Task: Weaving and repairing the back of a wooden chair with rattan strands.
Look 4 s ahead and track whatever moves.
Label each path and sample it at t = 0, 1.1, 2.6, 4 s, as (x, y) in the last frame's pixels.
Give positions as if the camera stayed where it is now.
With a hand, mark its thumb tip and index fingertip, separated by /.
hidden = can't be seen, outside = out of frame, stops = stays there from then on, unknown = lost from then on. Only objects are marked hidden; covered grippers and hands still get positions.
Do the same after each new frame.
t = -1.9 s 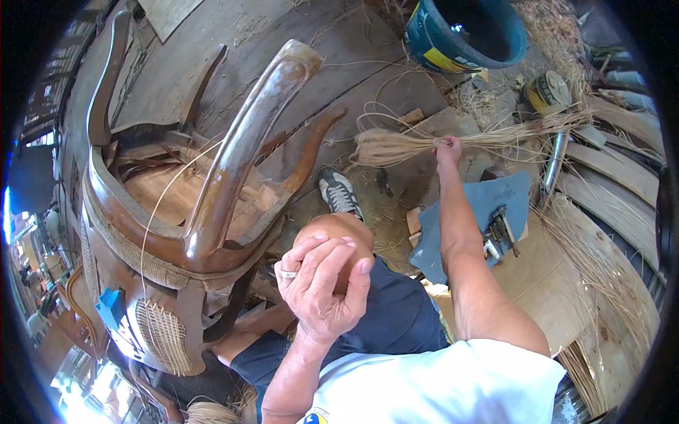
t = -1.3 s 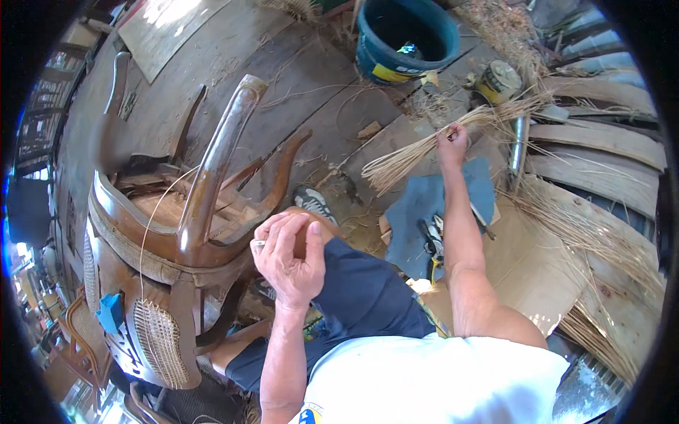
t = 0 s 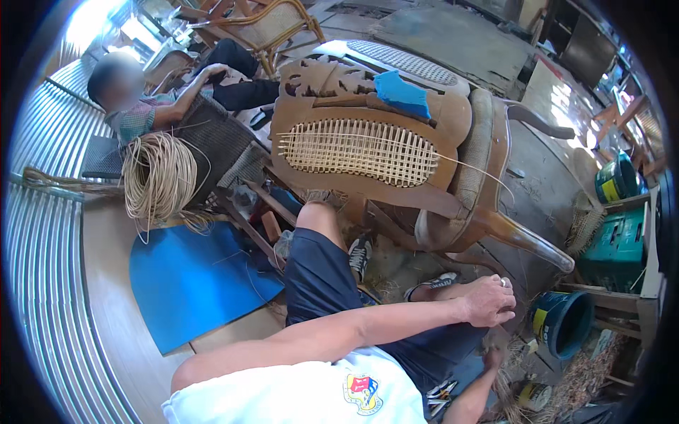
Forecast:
blue sponge: (402, 94) (402, 94) (293, 182) (312, 179)
left hand: (515, 320)/(514, 311) (285, 141)/(306, 145) (295, 177)/(300, 174) (286, 179)/(303, 170)
right hand: (500, 349)/(499, 351) (532, 212)/(541, 210) (315, 199)/(304, 179) (299, 197)/(311, 184)

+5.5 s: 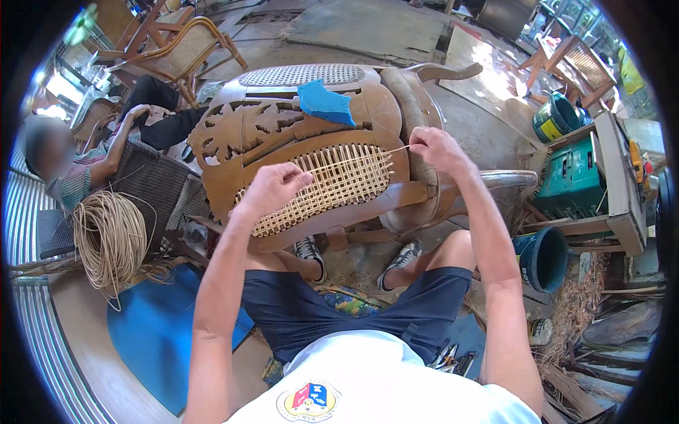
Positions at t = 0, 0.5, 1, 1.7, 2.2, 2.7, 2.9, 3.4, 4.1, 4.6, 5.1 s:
single long rattan strand: (355, 161) (341, 157) (331, 159) stops
left hand: (305, 175)/(300, 177) (290, 160)/(280, 165) (267, 182)/(261, 178) (334, 193)/(320, 174) (291, 212)/(267, 189) (286, 218)/(275, 192) (284, 220)/(275, 195) (231, 210)/(226, 199) (238, 215)/(239, 208) (236, 218)/(239, 211) (266, 221)/(257, 204)
right hand: (411, 148)/(413, 144) (408, 131)/(416, 131) (385, 168)/(379, 152) (352, 186)/(345, 168) (344, 194)/(343, 169) (307, 201)/(301, 180) (307, 201)/(302, 183) (286, 210)/(277, 183) (274, 217)/(261, 197) (275, 220)/(260, 201) (328, 214)/(323, 182)

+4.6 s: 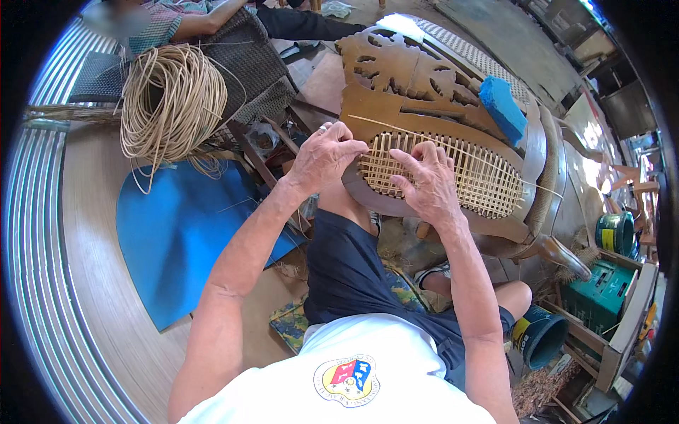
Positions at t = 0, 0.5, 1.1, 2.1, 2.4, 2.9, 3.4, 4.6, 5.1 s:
single long rattan strand: (462, 152) (462, 152) (462, 152) (462, 152) (462, 152) (462, 153) (452, 153) stops
left hand: (355, 154)/(363, 149) (399, 181)/(400, 158) (445, 193)/(444, 161) (384, 154)/(395, 150) (384, 156)/(395, 151) (438, 183)/(440, 166) (490, 190)/(495, 174) (503, 204)/(503, 176) (496, 211)/(501, 182)
right hand: (397, 180)/(396, 154) (453, 208)/(468, 178) (461, 186)/(465, 169) (425, 163)/(423, 157) (425, 162)/(423, 158) (521, 197)/(523, 185) (527, 192)/(525, 185) (520, 185)/(519, 182) (520, 184)/(521, 183)

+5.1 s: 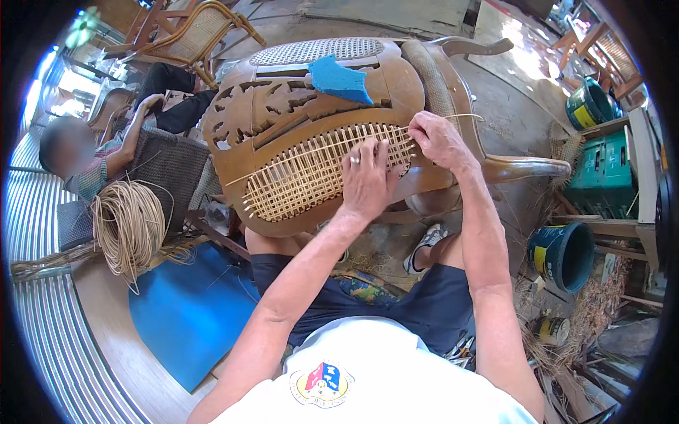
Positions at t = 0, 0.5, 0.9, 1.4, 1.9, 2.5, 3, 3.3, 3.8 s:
single long rattan strand: (345, 142) (342, 144) (342, 146) (344, 143) (352, 143) (362, 145) (335, 150) (346, 149) (356, 149)
left hand: (401, 172)/(385, 144) (400, 189)/(378, 156) (348, 178)/(343, 164) (362, 177)/(347, 158) (357, 142)/(354, 135) (366, 142)/(356, 149) (318, 157)/(311, 160) (319, 157)/(312, 161) (302, 167)/(294, 164)
right hand: (412, 130)/(415, 129) (420, 128)/(419, 120) (424, 128)/(421, 118) (423, 130)/(419, 118) (418, 124)/(425, 123) (422, 127)/(436, 129) (428, 126)/(443, 131) (430, 122)/(445, 126) (439, 120)/(449, 120)

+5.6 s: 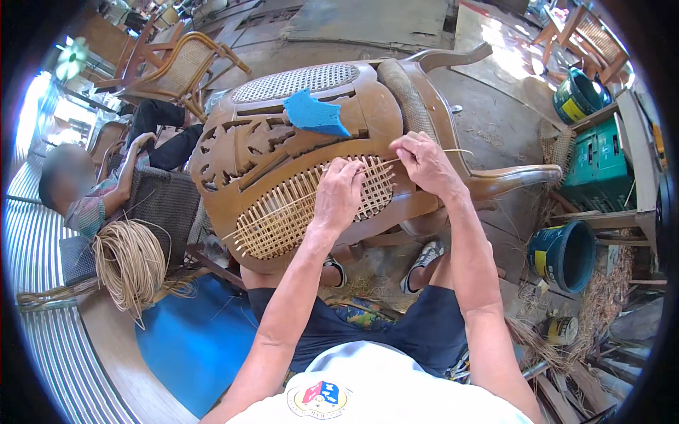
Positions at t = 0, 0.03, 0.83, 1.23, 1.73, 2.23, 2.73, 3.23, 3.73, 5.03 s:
single long rattan strand: (345, 179) (345, 178) (334, 181) (328, 182) (326, 183) (393, 138) (378, 132) (381, 124) (399, 129) (406, 149)
yellow-handled pliers: hidden hidden hidden hidden hidden hidden (446, 371) (443, 367) (466, 380) (429, 184)
left hand: (361, 172)/(361, 162) (359, 173)/(359, 163) (383, 161)/(382, 154) (380, 162)/(381, 153) (381, 161)/(383, 156) (371, 153)/(368, 149) (363, 137)/(358, 134) (361, 132)/(364, 128) (380, 140)/(382, 137) (418, 149)/(417, 144)
right hand: (401, 151)/(396, 147) (403, 152)/(398, 147) (403, 153)/(401, 148) (399, 158)/(394, 152) (396, 158)/(393, 154) (482, 211)/(490, 201) (449, 397)/(455, 399) (429, 362)/(448, 378) (469, 372)/(462, 375) (419, 196)/(427, 186)

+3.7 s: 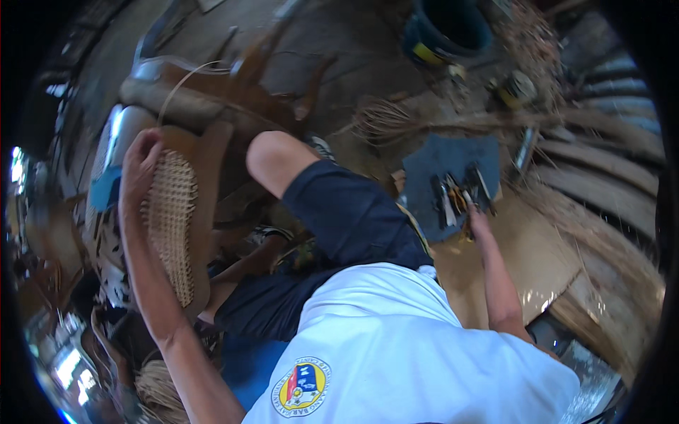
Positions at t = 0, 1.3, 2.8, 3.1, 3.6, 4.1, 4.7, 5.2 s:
single long rattan strand: (161, 119) (177, 124) (312, 97) (328, 57) (278, 44) (282, 38) (308, 59) (269, 118)
yellow-handled pliers: (469, 210) (204, 126) (458, 192) hidden hidden hidden hidden hidden
left hand: (158, 144)/(160, 138) (180, 114)/(181, 110) (333, 174)/(339, 165) (348, 191)/(355, 182) (162, 161)/(159, 156) (171, 153)/(167, 147) (171, 154)/(168, 152) (171, 156)/(166, 157)
right hand: (463, 202)/(461, 209) (200, 146)/(212, 126) (445, 177)/(467, 161) (360, 189)/(354, 137) (196, 125)/(188, 122) (187, 135)/(178, 135) (180, 149)/(171, 146) (179, 134)/(172, 134)

